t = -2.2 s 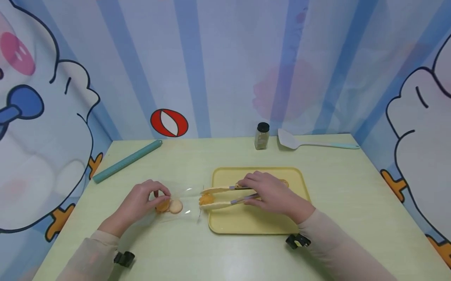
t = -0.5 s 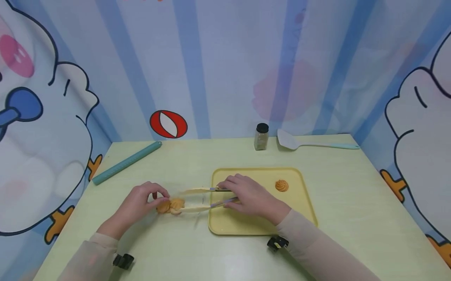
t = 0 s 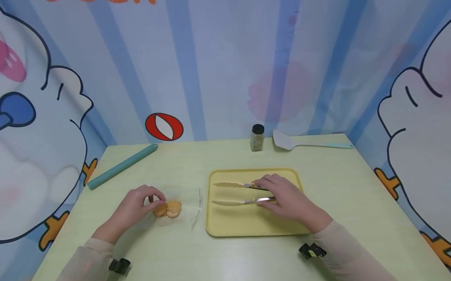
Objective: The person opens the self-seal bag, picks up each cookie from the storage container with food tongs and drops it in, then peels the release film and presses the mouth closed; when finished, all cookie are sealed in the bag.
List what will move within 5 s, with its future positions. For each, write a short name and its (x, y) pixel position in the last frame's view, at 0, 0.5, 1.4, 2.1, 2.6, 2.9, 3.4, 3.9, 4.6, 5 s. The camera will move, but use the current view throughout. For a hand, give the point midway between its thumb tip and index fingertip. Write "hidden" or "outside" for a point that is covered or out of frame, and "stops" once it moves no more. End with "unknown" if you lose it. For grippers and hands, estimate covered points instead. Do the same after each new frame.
yellow food tongs: (250, 194) (281, 194) (309, 191) (310, 194) (307, 193) (296, 192) (269, 192) (241, 197) (216, 200) (206, 201)
golden swirl cookie: (278, 185) (278, 185) (278, 185) (278, 185) (274, 186) (263, 186) (235, 188) (206, 199) (183, 204) (174, 205)
right hand: (252, 190) (281, 191) (307, 190) (309, 192) (306, 192) (296, 190) (271, 189) (244, 194) (220, 195) (212, 196)

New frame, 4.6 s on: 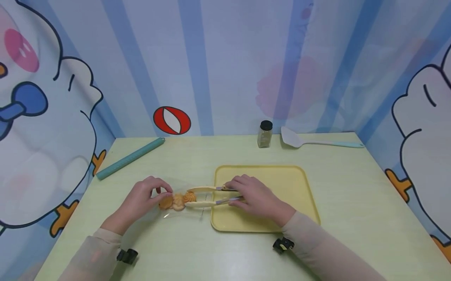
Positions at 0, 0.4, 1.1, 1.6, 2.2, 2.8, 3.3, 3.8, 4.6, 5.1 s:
yellow food tongs: (222, 196) (212, 197) (207, 194) (227, 195) (281, 188) (334, 186) (352, 188) (352, 190) (356, 192) (359, 197)
golden swirl cookie: (190, 198) (180, 199) (175, 198) stops
right hand: (226, 191) (218, 192) (212, 189) (232, 191) (282, 185) (330, 184) (348, 188) (348, 191) (341, 183) (302, 177)

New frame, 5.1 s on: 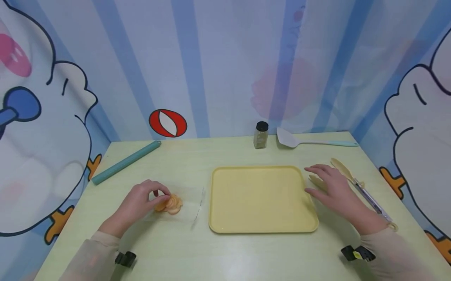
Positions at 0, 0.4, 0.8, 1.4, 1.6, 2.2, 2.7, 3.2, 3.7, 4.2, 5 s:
left hand: (173, 193) (174, 193) (176, 192) (187, 188) (192, 190) (188, 188) stops
right hand: (298, 177) (264, 179) (234, 180) (209, 184) (205, 186) (200, 186) stops

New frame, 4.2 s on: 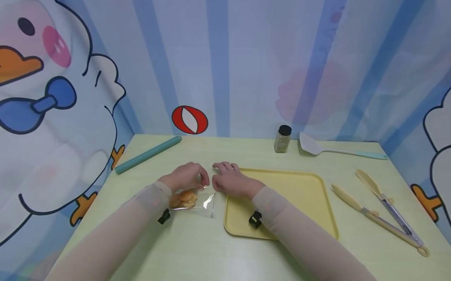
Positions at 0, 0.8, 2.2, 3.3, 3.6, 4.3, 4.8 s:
thin release film strip: (214, 203) (213, 203) (221, 205) (228, 230) (234, 244) (248, 254) (250, 253)
right hand: (219, 183) (218, 184) (234, 201) (245, 228) (255, 241) (270, 246) (281, 247)

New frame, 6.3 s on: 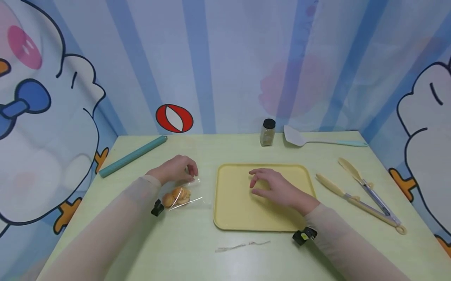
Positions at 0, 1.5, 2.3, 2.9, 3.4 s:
clear self-seal bag: (185, 197) (175, 191) (171, 193) (171, 192) (175, 192)
left hand: (197, 176) (168, 174) (166, 175) (167, 175) (163, 171)
right hand: (249, 186) (204, 180) (189, 181) (188, 180) (196, 175)

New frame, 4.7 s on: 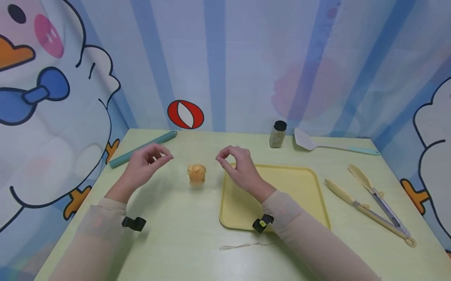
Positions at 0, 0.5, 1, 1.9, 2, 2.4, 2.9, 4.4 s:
clear self-seal bag: (196, 169) (196, 170) (198, 171) (200, 172) (200, 172) (201, 174) (201, 175) (194, 195)
left hand: (175, 155) (177, 156) (178, 157) (179, 157) (178, 157) (183, 160) (186, 158) (183, 170)
right hand: (217, 157) (218, 155) (218, 157) (221, 158) (221, 157) (219, 157) (215, 159) (216, 173)

